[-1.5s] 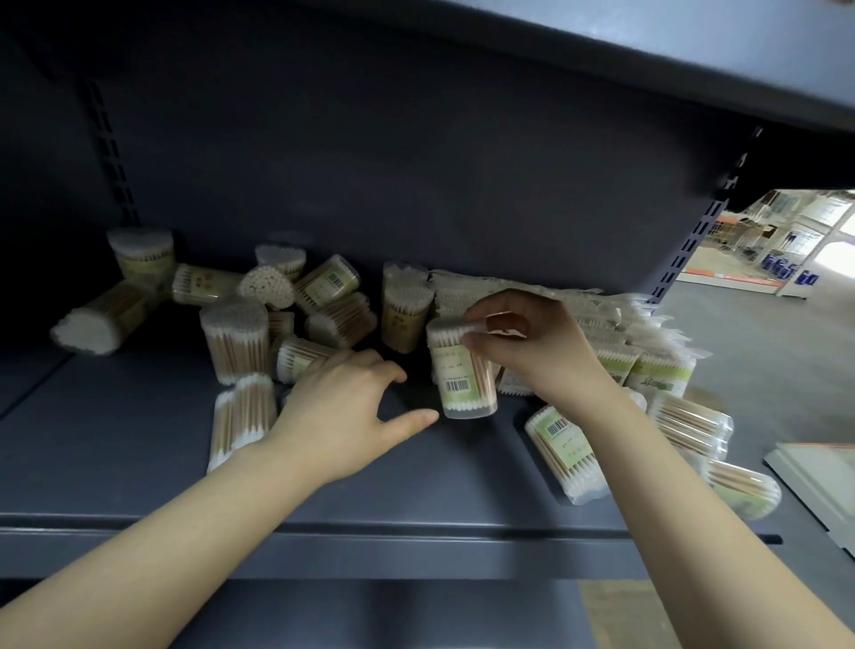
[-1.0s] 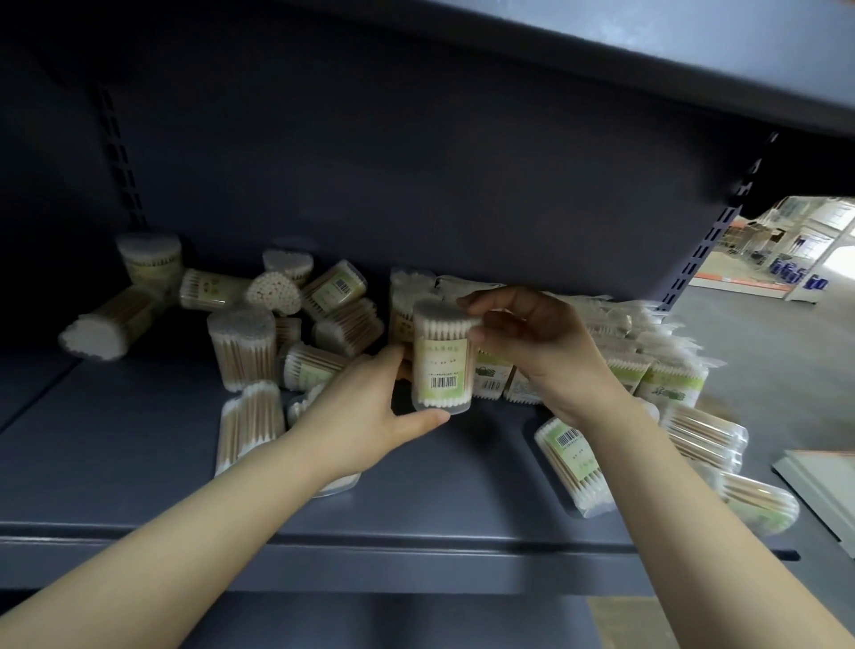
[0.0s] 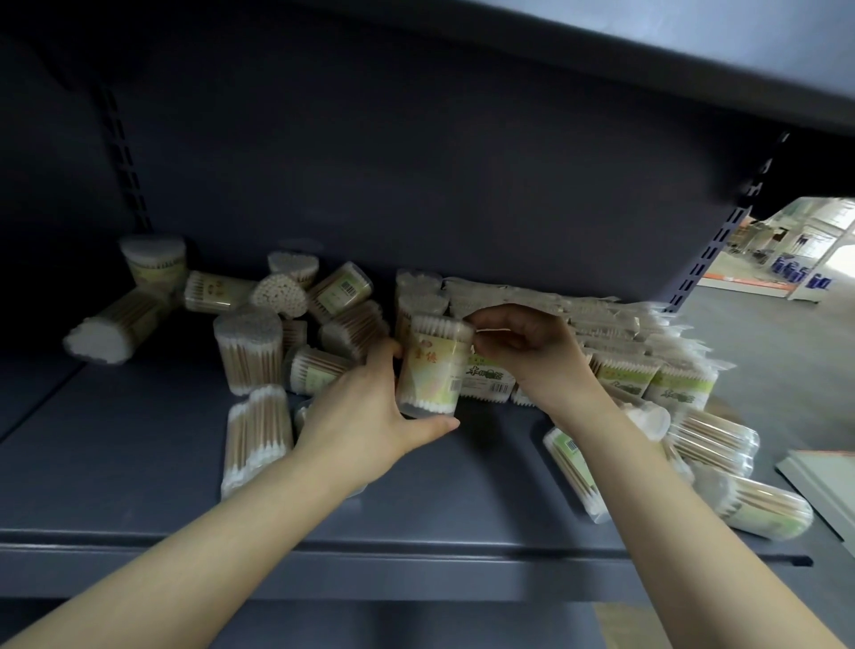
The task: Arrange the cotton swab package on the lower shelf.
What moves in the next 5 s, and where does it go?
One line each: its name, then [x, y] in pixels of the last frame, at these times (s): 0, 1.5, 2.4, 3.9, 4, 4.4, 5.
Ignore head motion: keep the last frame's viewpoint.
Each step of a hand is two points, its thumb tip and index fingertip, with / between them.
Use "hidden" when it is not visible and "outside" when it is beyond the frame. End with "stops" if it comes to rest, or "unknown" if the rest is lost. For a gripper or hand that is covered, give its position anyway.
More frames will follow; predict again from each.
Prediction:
clear cotton swab tub with yellow-green label: [434, 365] [424, 365] [430, 349] [434, 332] stops
clear cotton swab tub with yellow-green label: [333, 457] [333, 457] [333, 457] [318, 449] [321, 450] [350, 447] [435, 408]
left hand: [461, 412]/[409, 351] [403, 407]/[401, 353] [419, 394]/[410, 333] [237, 418]/[258, 413] [239, 425]/[260, 416] [246, 432]/[266, 420] [376, 411]/[376, 357]
right hand: [472, 337]/[464, 323] [492, 334]/[468, 304] [494, 332]/[470, 300] [322, 446]/[339, 415] [329, 450]/[342, 414] [375, 445]/[382, 413] [473, 417]/[464, 391]

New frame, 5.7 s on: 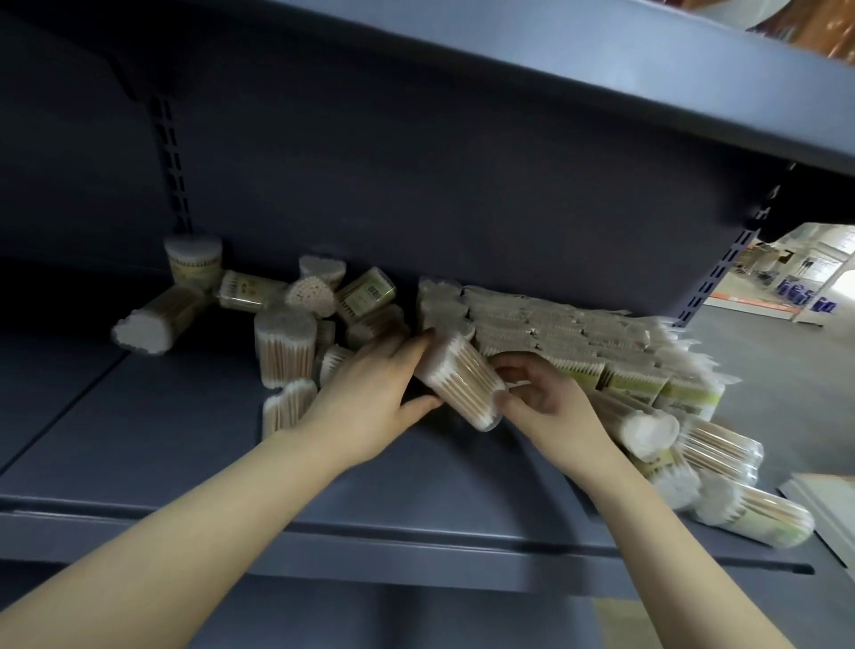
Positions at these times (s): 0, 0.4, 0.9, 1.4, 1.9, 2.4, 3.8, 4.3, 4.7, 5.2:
clear cotton swab tub with yellow-green label: [462, 381] [452, 375] [451, 373] [455, 371] [453, 355] [454, 361] [449, 386] [448, 388] [453, 381] [455, 381]
left hand: [446, 391]/[441, 320] [432, 375]/[422, 339] [423, 370]/[434, 307] [442, 385]/[445, 312] [442, 341]/[442, 300] [428, 323]/[434, 309] [465, 378]/[448, 331] [476, 381]/[455, 337] [472, 379]/[449, 361] [474, 377]/[455, 351]
right hand: [489, 393]/[482, 365] [481, 407]/[460, 358] [476, 411]/[464, 362] [478, 400]/[466, 362] [476, 390]/[463, 343] [466, 403]/[455, 369] [521, 374]/[501, 349] [528, 356]/[512, 327] [508, 363]/[489, 319] [509, 364]/[489, 321]

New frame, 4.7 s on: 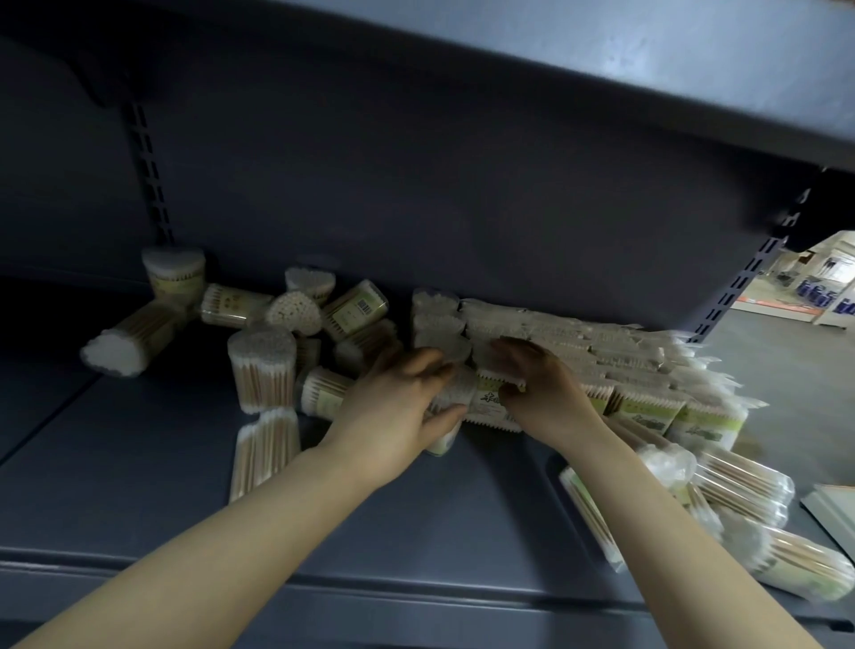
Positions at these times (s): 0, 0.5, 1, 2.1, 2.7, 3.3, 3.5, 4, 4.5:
clear cotton swab tub with yellow-green label: [265, 455] [265, 455] [265, 455] [265, 455] [265, 455] [240, 485] [237, 493] [237, 499] [246, 500]
clear cotton swab tub with yellow-green label: [330, 395] [330, 395] [330, 395] [330, 395] [330, 395] [290, 417] [277, 423] [257, 429] [235, 446]
clear tub of wooden cotton swabs: [366, 347] [366, 347] [366, 347] [377, 348] [373, 349] [350, 354] [342, 355] [331, 357] [327, 358]
left hand: [465, 408]/[443, 384] [467, 406]/[449, 373] [338, 359]/[346, 345] [399, 338]/[392, 320] [392, 357]/[392, 306] [361, 373]/[372, 318] [353, 376]/[365, 319] [339, 378]/[353, 319] [345, 368]/[354, 312]
right hand: [507, 385]/[488, 336] [509, 387]/[487, 338] [500, 350]/[474, 314] [441, 315]/[423, 300] [446, 318]/[427, 301] [436, 323]/[423, 311] [439, 320]/[426, 306] [434, 314]/[418, 288] [443, 314]/[428, 288]

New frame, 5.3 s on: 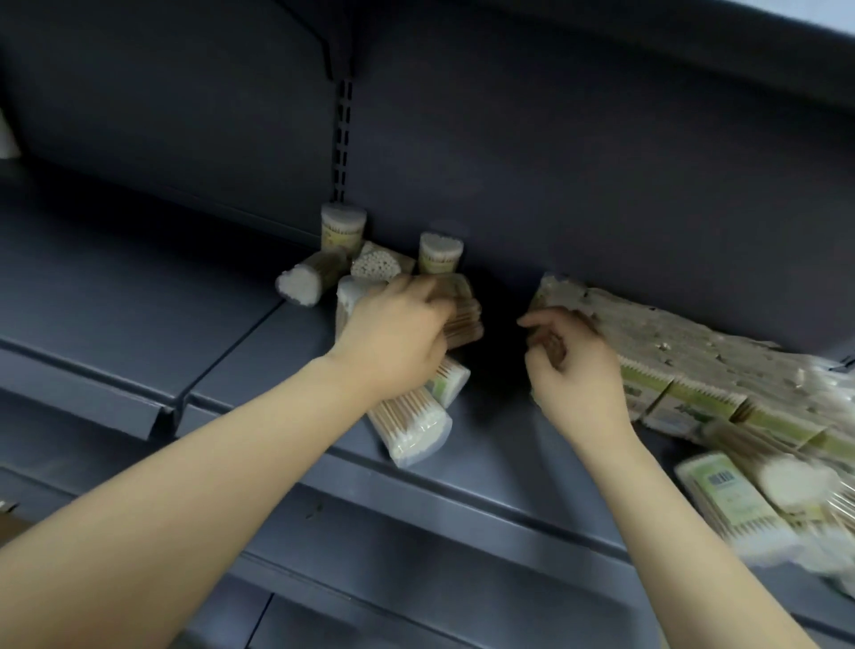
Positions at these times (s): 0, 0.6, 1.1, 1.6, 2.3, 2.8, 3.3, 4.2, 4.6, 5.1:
clear cotton swab tub with yellow-green label: [406, 418] [402, 413] [428, 423] [535, 404] [577, 376] [574, 356] [556, 351] [539, 358] [537, 350] [520, 362]
left hand: [432, 338]/[432, 331] [355, 373]/[352, 376] [367, 394]/[370, 394] [474, 405]/[467, 400] [540, 419]/[522, 382] [556, 385]/[535, 355] [557, 387]/[554, 361] [553, 394]/[543, 356] [547, 380]/[540, 286] [524, 381]/[522, 320]
right hand: [539, 348]/[516, 319] [416, 408]/[437, 391] [457, 427]/[460, 401] [565, 380]/[565, 371] [617, 326]/[601, 334] [635, 332]/[598, 294] [587, 315]/[574, 290] [558, 319]/[564, 307] [571, 321]/[569, 303] [598, 318]/[581, 297]

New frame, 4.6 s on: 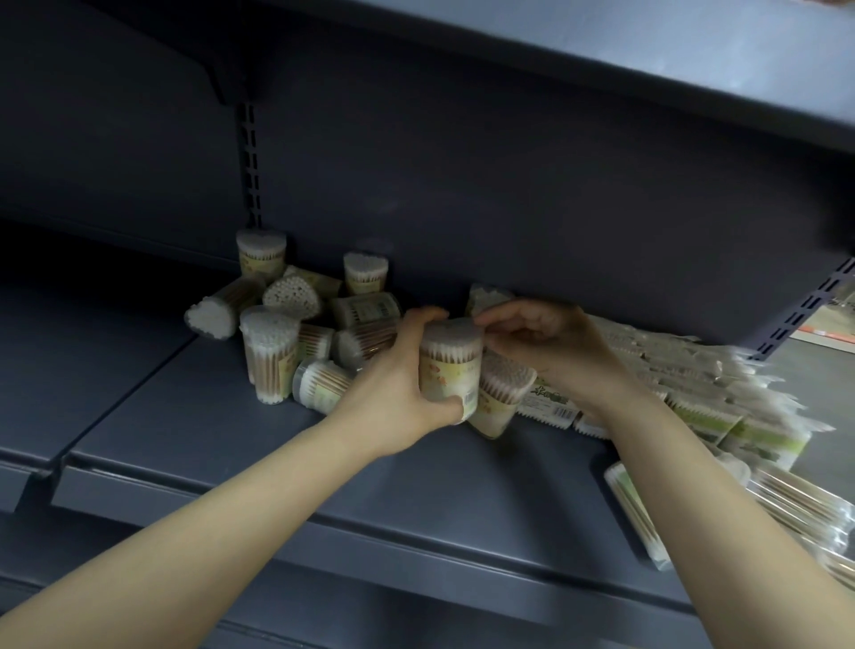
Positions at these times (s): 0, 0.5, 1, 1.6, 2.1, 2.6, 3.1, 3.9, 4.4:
clear cotton swab tub with yellow-green label: [450, 369] [441, 381] [443, 350] [448, 342] [447, 316] [453, 308] [450, 307] [442, 303] [442, 303]
left hand: [462, 399]/[448, 303] [446, 400]/[440, 338] [447, 370]/[421, 353] [451, 340]/[440, 316] [440, 310]/[440, 283] [443, 302]/[446, 281] [431, 313]/[441, 274] [321, 367]/[338, 357] [288, 398]/[312, 380]
right hand: [481, 337]/[473, 319] [515, 330]/[492, 310] [517, 308]/[498, 288] [499, 309]/[484, 290] [495, 307]/[483, 296] [493, 305]/[482, 295] [502, 309]/[487, 289] [423, 363]/[405, 333] [357, 423]/[358, 380]

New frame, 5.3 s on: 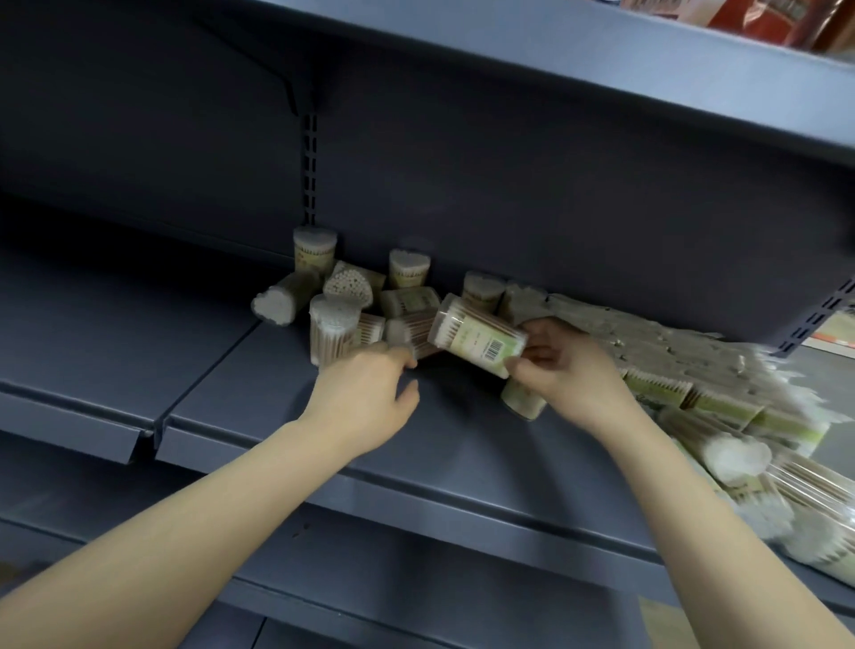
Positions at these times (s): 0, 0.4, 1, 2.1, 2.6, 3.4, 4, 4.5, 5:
clear cotton swab tub with yellow-green label: [478, 336] [520, 340] [540, 363] [517, 359] [506, 361] [480, 376] [483, 338] [492, 326] [491, 319]
left hand: [419, 369]/[419, 347] [474, 354]/[471, 327] [508, 342]/[529, 300] [500, 315]/[509, 307] [508, 324]/[496, 311] [490, 380]/[468, 361] [491, 330]/[477, 313] [498, 319]/[489, 302] [494, 316]/[487, 296]
right hand: [503, 363]/[506, 337] [547, 369]/[547, 346] [541, 407]/[545, 351] [531, 409]/[530, 387] [526, 397]/[524, 375] [552, 331]/[535, 314] [530, 310]/[522, 302] stops

